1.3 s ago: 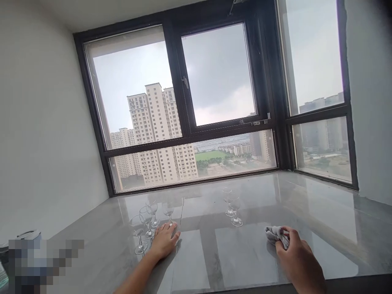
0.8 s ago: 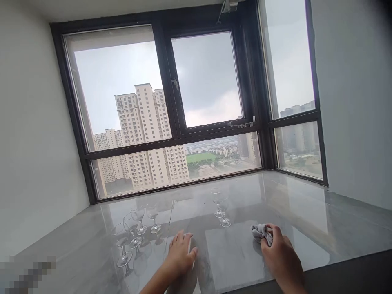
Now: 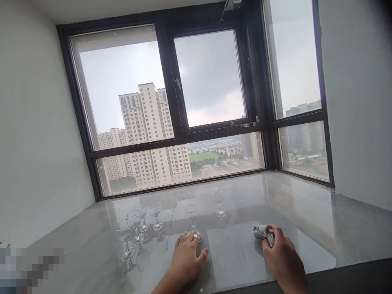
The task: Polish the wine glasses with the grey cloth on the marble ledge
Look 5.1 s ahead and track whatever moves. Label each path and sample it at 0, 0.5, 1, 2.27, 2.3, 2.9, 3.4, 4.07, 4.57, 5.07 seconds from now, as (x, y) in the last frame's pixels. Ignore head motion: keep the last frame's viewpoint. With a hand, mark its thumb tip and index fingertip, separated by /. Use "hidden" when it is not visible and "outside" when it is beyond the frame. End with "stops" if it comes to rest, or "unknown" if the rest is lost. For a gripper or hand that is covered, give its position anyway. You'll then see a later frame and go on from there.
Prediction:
grey cloth: (263, 233) (263, 233) (265, 233) (265, 234) (264, 234) (258, 234) (203, 231) (225, 221) (220, 221) (225, 220)
clear wine glass: (193, 220) (156, 229) (153, 227) stops
clear wine glass: (219, 203) (219, 203) (219, 203) (163, 237) (166, 235) (201, 218) (204, 223) (211, 227) (207, 226) (208, 223)
left hand: (206, 250)/(200, 236) (162, 246)/(159, 235) (220, 248)/(216, 231) (167, 263)/(172, 260) (171, 259)/(175, 259) (192, 234)/(197, 228) (198, 232)/(201, 233) (202, 237)/(203, 241) (199, 235)/(200, 240) (201, 231)/(199, 238)
right hand: (269, 236)/(267, 229) (267, 236)/(267, 229) (268, 235)/(272, 222) (267, 235)/(273, 224) (267, 235)/(272, 224) (261, 237)/(262, 227) (211, 233)/(206, 219) (226, 221)/(234, 215) (222, 223)/(227, 215) (226, 223)/(231, 215)

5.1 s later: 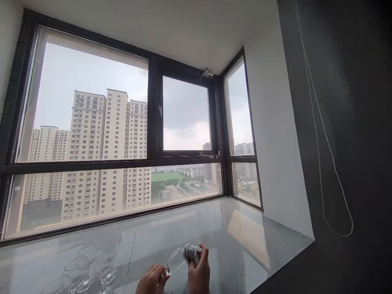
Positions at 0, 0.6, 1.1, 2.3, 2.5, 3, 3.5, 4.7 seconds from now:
grey cloth: (192, 253) (175, 275) (175, 270) (211, 268) (212, 270) (211, 269) (210, 270) (217, 270)
clear wine glass: (176, 261) (162, 263) (157, 257) (183, 238) stops
clear wine glass: (58, 287) (58, 287) (58, 287) (58, 287) (58, 287) outside outside (209, 273)
left hand: (166, 273)/(164, 283) (168, 270)/(168, 279) (164, 266)/(165, 274) (186, 250)/(182, 241) (158, 289)/(156, 285) outside outside (197, 272)/(202, 267)
right hand: (194, 257)/(199, 246) (177, 270)/(184, 253) (178, 278)/(182, 257) (215, 270)/(217, 257) (215, 269)/(218, 259) (215, 268)/(217, 259) (213, 269)/(216, 259) (220, 270)/(218, 241)

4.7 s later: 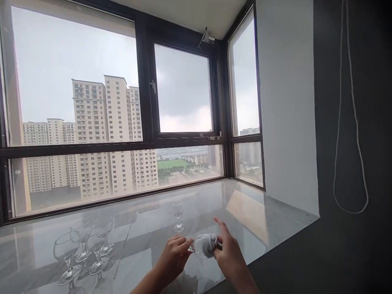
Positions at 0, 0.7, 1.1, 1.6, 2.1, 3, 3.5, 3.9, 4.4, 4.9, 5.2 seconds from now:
grey cloth: (209, 244) (208, 241) (193, 245) (211, 241) (208, 245) (207, 245) (207, 245) (175, 252) (183, 245) (194, 239) (203, 234)
clear wine glass: (96, 250) (96, 250) (96, 250) (96, 250) (96, 250) (94, 248) (143, 238) (171, 259) (172, 258) (184, 237) (182, 234)
clear wine glass: (202, 247) (198, 244) (180, 233) (180, 232) (181, 228) stops
left hand: (189, 245)/(195, 242) (193, 251)/(191, 253) (184, 232)/(188, 238) (187, 232)/(183, 239) (183, 238)/(182, 240) (105, 236)/(75, 244) (149, 244)/(142, 229) (169, 285)/(174, 265) (165, 286)/(170, 249) (184, 253)/(186, 230) (187, 242)/(180, 227)
right hand: (212, 244)/(213, 218) (212, 233)/(216, 224) (194, 242)/(203, 231) (212, 238)/(219, 233) (209, 241)/(213, 235) unknown

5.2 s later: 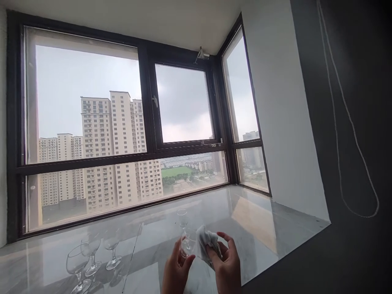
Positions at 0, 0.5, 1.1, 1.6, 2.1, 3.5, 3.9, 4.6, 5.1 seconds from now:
grey cloth: (208, 243) (204, 244) (212, 252) (196, 260) (221, 243) (220, 248) (220, 249) (219, 249) (224, 246)
clear wine glass: (188, 244) (197, 251) (201, 258) (184, 257) (188, 253) (188, 247) stops
clear wine glass: (77, 270) (77, 270) (77, 270) (77, 270) (77, 270) (77, 270) (77, 270) (79, 265) (210, 256)
left hand: (193, 253)/(185, 237) (202, 267)/(194, 242) (205, 273)/(202, 249) (182, 245)/(184, 239) (192, 246)/(188, 241) (192, 258)/(192, 261) (152, 259)/(147, 247) (92, 266)/(89, 266) (199, 258)/(200, 253)
right hand: (208, 240)/(216, 234) (215, 248)/(202, 223) (213, 246)/(210, 229) (198, 260)/(199, 243) (221, 236)/(227, 231) (221, 244)/(225, 238) (221, 244)/(226, 240) (222, 242)/(225, 237) (223, 239)/(229, 237)

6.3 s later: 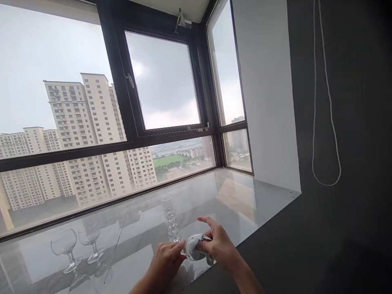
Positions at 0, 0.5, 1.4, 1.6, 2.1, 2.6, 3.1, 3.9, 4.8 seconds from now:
grey cloth: (197, 247) (207, 223) (205, 238) (206, 234) (205, 234) (203, 236) (202, 236) (199, 234) (202, 226)
clear wine glass: (192, 247) (182, 231) (126, 217) (143, 221) (150, 222) (153, 217) stops
clear wine glass: (66, 249) (66, 249) (66, 249) (66, 249) (66, 249) (66, 249) (67, 252) (151, 252) (185, 232)
left hand: (184, 250)/(190, 246) (184, 243)/(183, 250) (142, 218)/(143, 229) (149, 219)/(145, 233) (153, 225)/(153, 232) (150, 227)/(150, 227) (99, 243)/(79, 250) (147, 248)/(148, 234) (177, 247)/(181, 227)
right hand: (196, 241)/(197, 218) (213, 213)/(217, 207) (209, 230)/(208, 217) (212, 229)/(211, 217) (212, 227)/(209, 216) (208, 230)/(207, 216) (205, 236)/(205, 220) (207, 236)/(201, 219) (199, 226)/(205, 207)

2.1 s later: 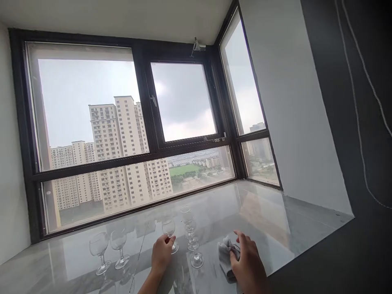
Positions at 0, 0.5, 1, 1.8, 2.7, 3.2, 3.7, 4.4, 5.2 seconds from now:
grey cloth: (228, 254) (226, 255) (225, 256) (221, 253) (226, 244) (230, 237) (211, 256) (215, 256) (229, 252)
clear wine glass: (100, 252) (100, 252) (101, 252) (174, 264) (207, 248) (200, 252) (187, 254) (187, 264) (174, 244)
left hand: (173, 236)/(173, 244) (170, 238)/(170, 238) (125, 248)/(109, 252) (169, 260)/(170, 245) (199, 264)/(202, 242) (197, 261)/(199, 244) (201, 262)/(206, 259) (203, 263)/(202, 269) (177, 247)/(175, 255)
right hand: (235, 247)/(232, 234) (232, 250)/(230, 233) (228, 256)/(227, 237) (231, 257)/(223, 235) (223, 243)/(228, 222) (230, 237)/(237, 223) (206, 253)/(213, 232) (214, 259)/(215, 234) (232, 255)/(231, 236)

